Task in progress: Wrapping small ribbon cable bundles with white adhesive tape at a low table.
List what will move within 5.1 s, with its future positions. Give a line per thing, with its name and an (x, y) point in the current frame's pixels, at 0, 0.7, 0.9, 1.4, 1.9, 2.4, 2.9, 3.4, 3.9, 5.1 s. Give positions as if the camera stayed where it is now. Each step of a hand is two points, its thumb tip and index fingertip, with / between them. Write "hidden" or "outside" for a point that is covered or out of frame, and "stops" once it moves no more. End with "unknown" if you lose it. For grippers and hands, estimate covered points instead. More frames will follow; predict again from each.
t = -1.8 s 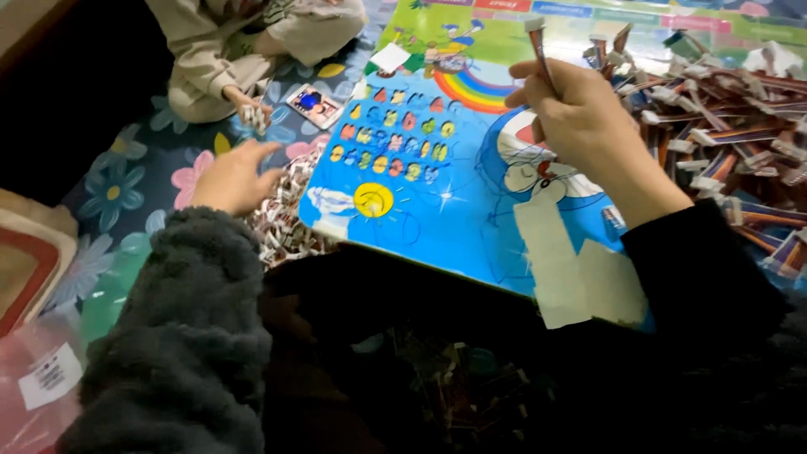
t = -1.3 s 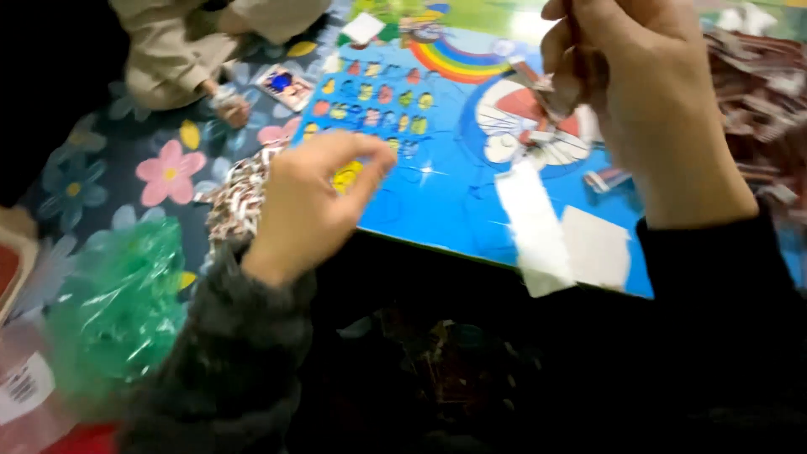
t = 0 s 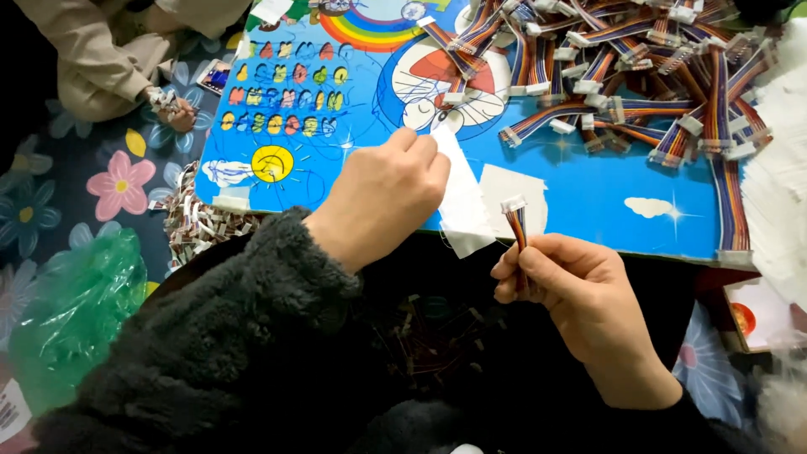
multicolored ribbon cable with white connectors: (520, 240) (535, 238) (537, 224) (525, 247) (507, 236) (493, 254) (498, 282) (494, 286) (504, 287) (503, 285)
small piece of white tape: hidden hidden hidden (486, 219) (499, 254) (487, 261) (499, 280) (494, 286) (500, 289) hidden
left hand: (425, 169)/(424, 175) (362, 61)/(363, 56) (477, 215)/(481, 216) (461, 224)/(469, 223) (510, 253)/(496, 256) (486, 223)/(476, 243) (484, 295)/(487, 292) (474, 297)/(474, 294) (482, 284)/(479, 290) (493, 276)/(493, 278)
right hand: (531, 254)/(509, 252) (548, 253)/(522, 247) (546, 237)/(521, 229) (537, 256)/(509, 248) (514, 268)/(496, 234) (511, 280)/(510, 265) (510, 304)/(528, 296) (507, 305)/(502, 285) (513, 297)/(490, 278) (515, 301)/(509, 281)

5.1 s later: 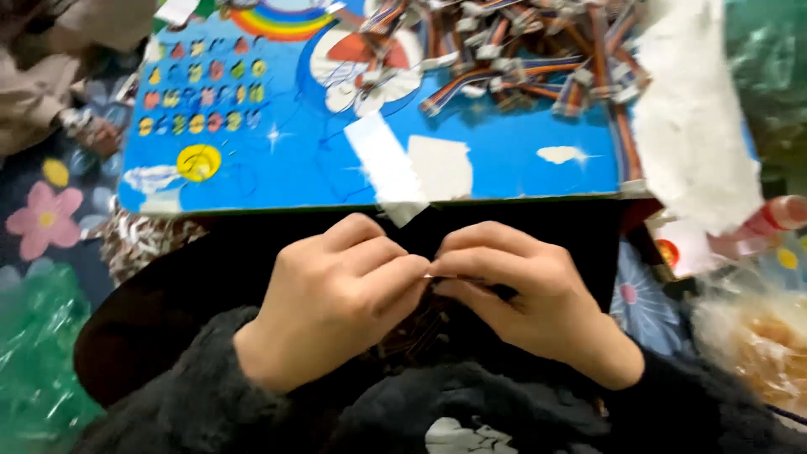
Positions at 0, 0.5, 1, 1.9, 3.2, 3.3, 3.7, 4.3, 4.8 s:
multicolored ribbon cable with white connectors: (431, 275) (434, 279) (442, 259) hidden (405, 153) stops
multicolored ribbon cable with white connectors: hidden hidden hidden (479, 150) (473, 204) stops
small piece of white tape: hidden (433, 279) hidden hidden (402, 151) stops
left hand: (418, 267)/(418, 270) (420, 275)/(422, 264) (458, 257)/(445, 271) (452, 172)/(446, 185) (363, 187)/(359, 187) (366, 190)/(362, 190) (360, 130)/(361, 133) (382, 140)/(384, 146) (396, 131)/(386, 125)
right hand: (448, 288)/(438, 270) (442, 281)/(440, 265) (459, 269)/(433, 293) (482, 159)/(449, 156) (489, 220)/(469, 222) (491, 219)/(471, 221) (489, 223)/(466, 222) stops

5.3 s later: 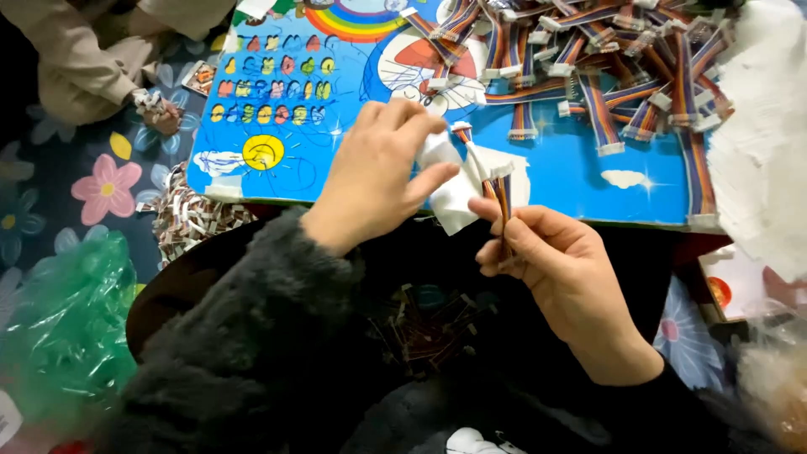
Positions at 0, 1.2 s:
strip of white tape: (449, 187) (467, 254)
left hand: (450, 164)/(442, 127) (442, 219)/(442, 217)
right hand: (518, 228)/(494, 225) (491, 238)/(478, 235)

